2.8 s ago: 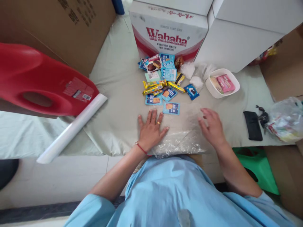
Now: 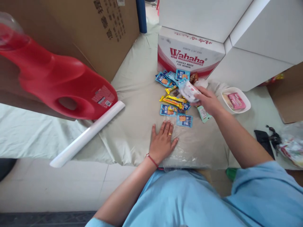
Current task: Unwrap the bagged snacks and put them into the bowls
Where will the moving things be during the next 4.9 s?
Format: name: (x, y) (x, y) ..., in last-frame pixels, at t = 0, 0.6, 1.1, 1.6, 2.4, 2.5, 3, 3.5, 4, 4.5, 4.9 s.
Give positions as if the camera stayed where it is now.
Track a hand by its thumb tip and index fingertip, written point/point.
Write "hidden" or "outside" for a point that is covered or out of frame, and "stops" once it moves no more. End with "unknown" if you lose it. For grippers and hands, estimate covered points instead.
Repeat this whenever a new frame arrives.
red and white chocolate pie packet: (190, 92) (192, 138) (190, 140) (195, 142) (195, 142) (195, 142) (190, 139) (190, 139) (189, 140) (186, 136) (184, 139)
clear plastic wrap sheet: (185, 150) (185, 150) (185, 150) (185, 154) (183, 136) (180, 136) (190, 136) (189, 136) (189, 136) (181, 134) (182, 137)
left hand: (178, 138)/(174, 124) (177, 138)/(174, 124) (176, 137)/(173, 124) (163, 163)/(175, 153) (159, 131)/(156, 127) (157, 132)/(155, 127) (183, 142)/(190, 137) (184, 142)/(190, 138) (184, 143)/(190, 138) (183, 144)/(187, 141) (170, 130)/(168, 121)
right hand: (193, 95)/(188, 90) (191, 142)/(188, 130) (191, 144)/(185, 131) (200, 171)/(198, 160) (207, 130)/(203, 125) (198, 136)/(192, 131) (190, 118)/(188, 114) (188, 115)/(186, 114) (187, 116)/(186, 115) (187, 139)/(180, 135) (189, 142)/(178, 138)

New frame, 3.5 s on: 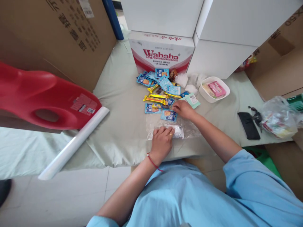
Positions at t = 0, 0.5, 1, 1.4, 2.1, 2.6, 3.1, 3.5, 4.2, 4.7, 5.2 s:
red and white chocolate pie packet: (175, 131) (174, 132) (171, 129) (170, 132) (170, 134) (177, 131) (173, 129) (169, 128) (174, 121) (185, 116) (207, 85)
clear plastic wrap sheet: (176, 129) (175, 129) (167, 128) (169, 131) (169, 133) (183, 129) (184, 130) (170, 128) (174, 122) (184, 116) (207, 85)
left hand: (170, 135)/(176, 131) (171, 136)/(176, 131) (170, 137)/(175, 133) (156, 126)/(153, 118) (154, 134)/(154, 133) (174, 131)/(175, 131) (177, 140)/(179, 131) (177, 141)/(180, 133) (158, 143)/(157, 137) (168, 135)/(168, 131) (126, 141)/(126, 140)
right hand: (173, 109)/(172, 109) (171, 110)/(171, 110) (173, 132)/(167, 129) (176, 134)/(165, 133) (175, 135)/(166, 133) (177, 139)/(172, 138) (193, 131)/(195, 125) (175, 126)/(174, 126) (176, 126)/(172, 121) (196, 114)/(195, 110) (214, 78)/(213, 81)

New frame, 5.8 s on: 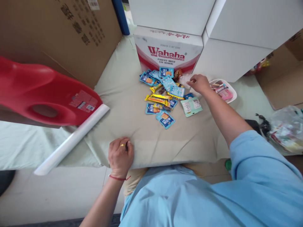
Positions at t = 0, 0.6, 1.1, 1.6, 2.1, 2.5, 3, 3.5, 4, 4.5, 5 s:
crumpled clear plastic wrap: (186, 80) (186, 81) (179, 100) (167, 127) (171, 129) (171, 130) (168, 130) (169, 129) (170, 130) (168, 133) (172, 139)
left hand: (129, 142)/(131, 140) (128, 142)/(130, 140) (128, 142)/(130, 140) (146, 144)/(147, 138) (158, 137)/(160, 136) (168, 130)/(167, 133) (158, 127)/(153, 131) (162, 139)/(162, 139) (163, 138)/(161, 141) (158, 141)/(155, 141) (145, 142)/(140, 140)

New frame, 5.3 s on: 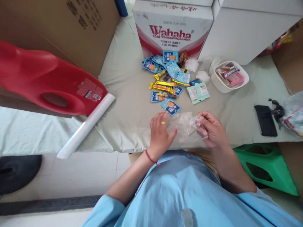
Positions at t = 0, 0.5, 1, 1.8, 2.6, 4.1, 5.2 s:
crumpled clear plastic wrap: (184, 125) (182, 124) (171, 130) (181, 131) (169, 136) stops
bunch of light blue snack packets: (174, 70) (174, 70) (174, 70) (174, 70) (174, 70) (166, 62) (169, 127)
left hand: (174, 127)/(169, 118) (163, 119)/(163, 125) (148, 119)/(145, 124) (163, 132)/(163, 120) (159, 131)/(161, 118) stops
right hand: (199, 117)/(200, 117) (210, 118)/(204, 111) (200, 121)/(200, 122) (208, 127)/(208, 128) (194, 85)/(191, 84) (165, 60)/(168, 58) (177, 131)/(169, 132)

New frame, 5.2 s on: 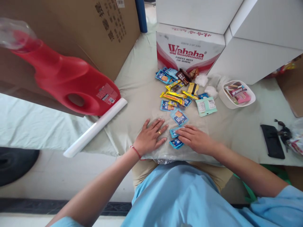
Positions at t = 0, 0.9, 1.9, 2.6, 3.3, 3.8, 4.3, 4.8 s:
crumpled clear plastic wrap: (173, 148) (173, 148) (173, 148) (173, 148) (173, 148) (178, 141) (175, 129) (174, 129)
bunch of light blue snack packets: (176, 137) (177, 133) (171, 130) (172, 130) (173, 131) (179, 130) stops
left hand: (166, 138)/(169, 126) (166, 138)/(169, 126) (166, 138)/(167, 123) (164, 137)/(166, 124) (156, 136)/(158, 123) (153, 157)/(161, 154) (157, 128)/(158, 129) (155, 126)/(155, 127)
right hand: (184, 141)/(176, 141) (180, 139)/(173, 124) (173, 137)/(168, 124) (168, 137)/(166, 122) (170, 140)/(167, 123) (198, 161)/(193, 152) (197, 123)/(197, 126) (179, 117)/(169, 113)

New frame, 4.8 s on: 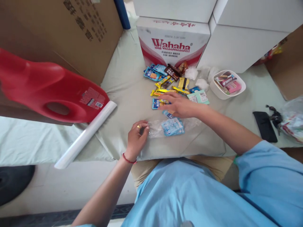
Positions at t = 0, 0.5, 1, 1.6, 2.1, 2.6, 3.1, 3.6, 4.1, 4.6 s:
crumpled clear plastic wrap: (168, 127) (168, 124) (171, 122) (172, 122) (172, 123) (168, 124) (166, 124) (166, 122) (170, 122) (170, 121)
left hand: (148, 126)/(148, 127) (144, 124)/(141, 122) (161, 130)/(164, 122) (157, 127)/(172, 111) (154, 129)/(164, 123) (154, 135)/(150, 134) (150, 133)/(149, 134) (145, 132)/(145, 136) (164, 139)/(170, 132) (170, 129)/(172, 126)
right hand: (171, 114)/(161, 111) (154, 107)/(158, 107) (154, 106)/(158, 107) (154, 107)/(157, 109) (182, 109)/(176, 109) (172, 120)/(165, 118) (173, 118)/(168, 114) (174, 119)/(168, 117) (170, 123)/(165, 124) (173, 107)/(174, 99)

